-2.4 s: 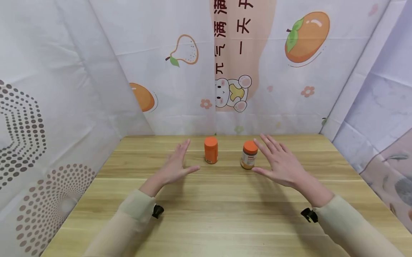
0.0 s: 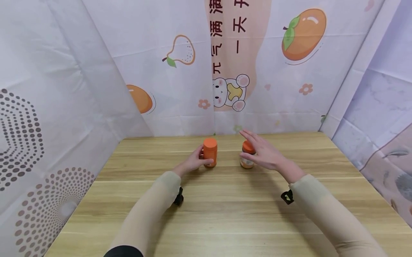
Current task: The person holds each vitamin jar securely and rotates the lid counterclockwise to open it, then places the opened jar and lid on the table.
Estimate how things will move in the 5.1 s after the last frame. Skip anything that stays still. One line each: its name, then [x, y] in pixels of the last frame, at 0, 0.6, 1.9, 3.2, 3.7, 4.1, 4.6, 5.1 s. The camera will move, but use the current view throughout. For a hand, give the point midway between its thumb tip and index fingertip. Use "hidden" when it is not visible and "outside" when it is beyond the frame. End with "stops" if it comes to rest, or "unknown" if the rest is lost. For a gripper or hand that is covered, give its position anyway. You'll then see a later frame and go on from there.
orange screw lid: [210, 143] [211, 143] [221, 149] [224, 152] stops
left hand: [210, 153] [204, 155] [208, 161] [210, 164] [211, 165] stops
right hand: [239, 143] [234, 140] [220, 147] [220, 154] [221, 155] [223, 159] [223, 156] [223, 152]

